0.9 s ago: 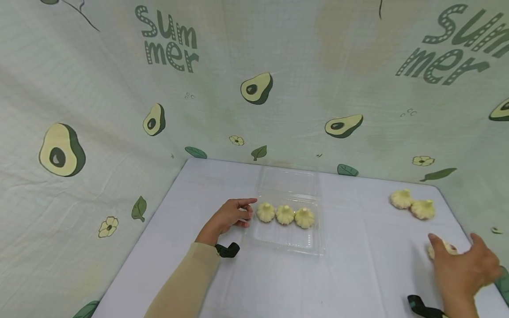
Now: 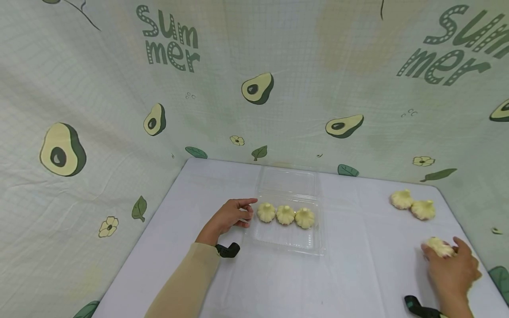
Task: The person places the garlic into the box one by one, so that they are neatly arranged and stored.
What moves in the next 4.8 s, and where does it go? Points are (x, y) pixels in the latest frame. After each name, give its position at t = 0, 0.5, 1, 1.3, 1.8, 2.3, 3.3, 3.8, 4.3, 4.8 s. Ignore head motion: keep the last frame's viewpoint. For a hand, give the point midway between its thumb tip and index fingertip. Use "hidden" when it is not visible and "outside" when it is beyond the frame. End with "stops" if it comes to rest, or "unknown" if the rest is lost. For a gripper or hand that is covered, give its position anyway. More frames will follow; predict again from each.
garlic bulb with purple marks: (440, 248) (428, 243) (413, 232) (410, 226) (401, 223) (393, 225) (375, 222) (369, 222) (362, 221) (355, 219)
right hand: (452, 248) (437, 245) (422, 231) (416, 225) (406, 218) (396, 221) (377, 222) (372, 221) (368, 219) (362, 217)

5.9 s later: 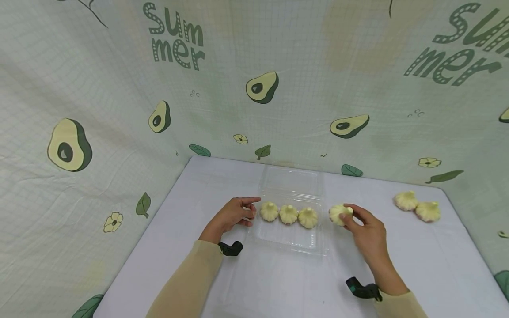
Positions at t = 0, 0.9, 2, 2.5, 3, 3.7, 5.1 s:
garlic bulb with purple marks: (340, 215) (316, 212) (276, 225) (269, 228) (267, 231) stops
right hand: (348, 212) (323, 209) (278, 223) (271, 226) (269, 229) (268, 230) (288, 208)

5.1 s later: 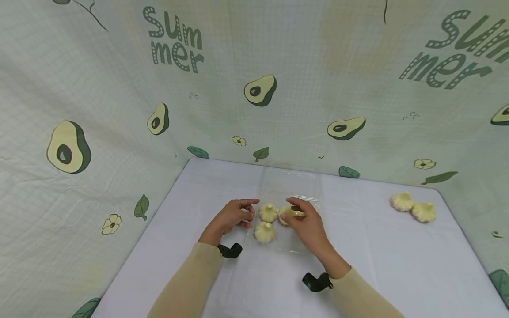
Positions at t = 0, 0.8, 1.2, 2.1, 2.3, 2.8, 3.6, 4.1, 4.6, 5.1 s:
right hand: (286, 210) (343, 189) (381, 186) (439, 200) (442, 203) (438, 209) (437, 210) (439, 214) stops

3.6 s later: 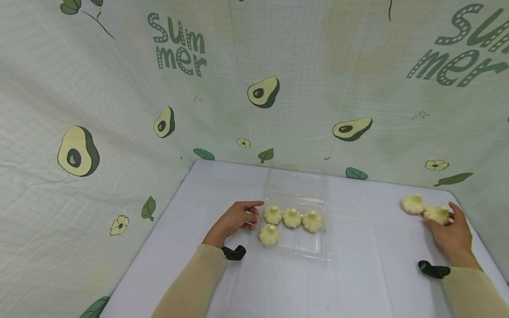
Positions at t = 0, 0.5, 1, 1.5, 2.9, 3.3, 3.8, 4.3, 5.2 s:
white garlic bulb: (437, 216) (441, 218) (438, 221) (436, 223) (388, 210) (370, 208) (353, 208) (346, 208) (330, 211)
right hand: (451, 214) (452, 218) (450, 218) (451, 220) (401, 209) (381, 207) (365, 205) (357, 205) (340, 209)

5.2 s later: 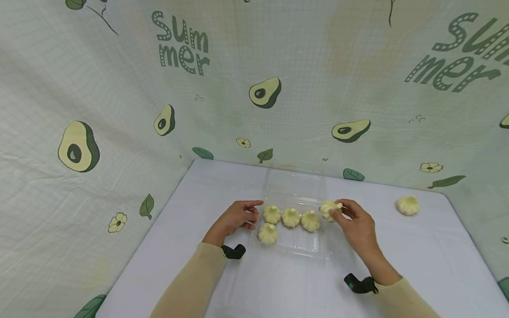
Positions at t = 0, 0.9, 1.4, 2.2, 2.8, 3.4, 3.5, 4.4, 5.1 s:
white garlic bulb: (329, 210) (301, 225) (294, 232) (290, 238) (289, 238) (289, 238) (289, 238) (290, 237) (294, 239)
right hand: (338, 209) (307, 224) (298, 231) (291, 238) (292, 239) (292, 238) (293, 238) (297, 239) (331, 213)

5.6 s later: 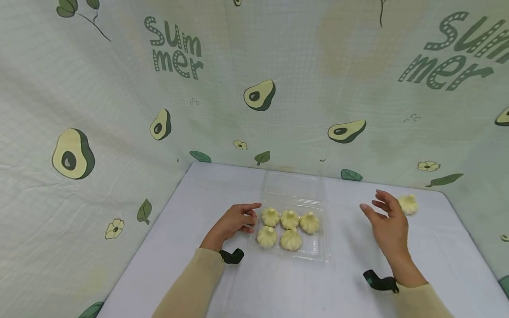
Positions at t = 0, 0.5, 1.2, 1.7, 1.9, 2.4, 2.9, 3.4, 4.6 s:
white garlic bulb: (408, 205) (408, 205) (408, 205) (408, 204) (407, 205) (410, 205) (412, 209) (391, 210) (346, 217)
right hand: (376, 199) (418, 197) (422, 201) (417, 201) (417, 204) (419, 205) (421, 208) (401, 208) (355, 214)

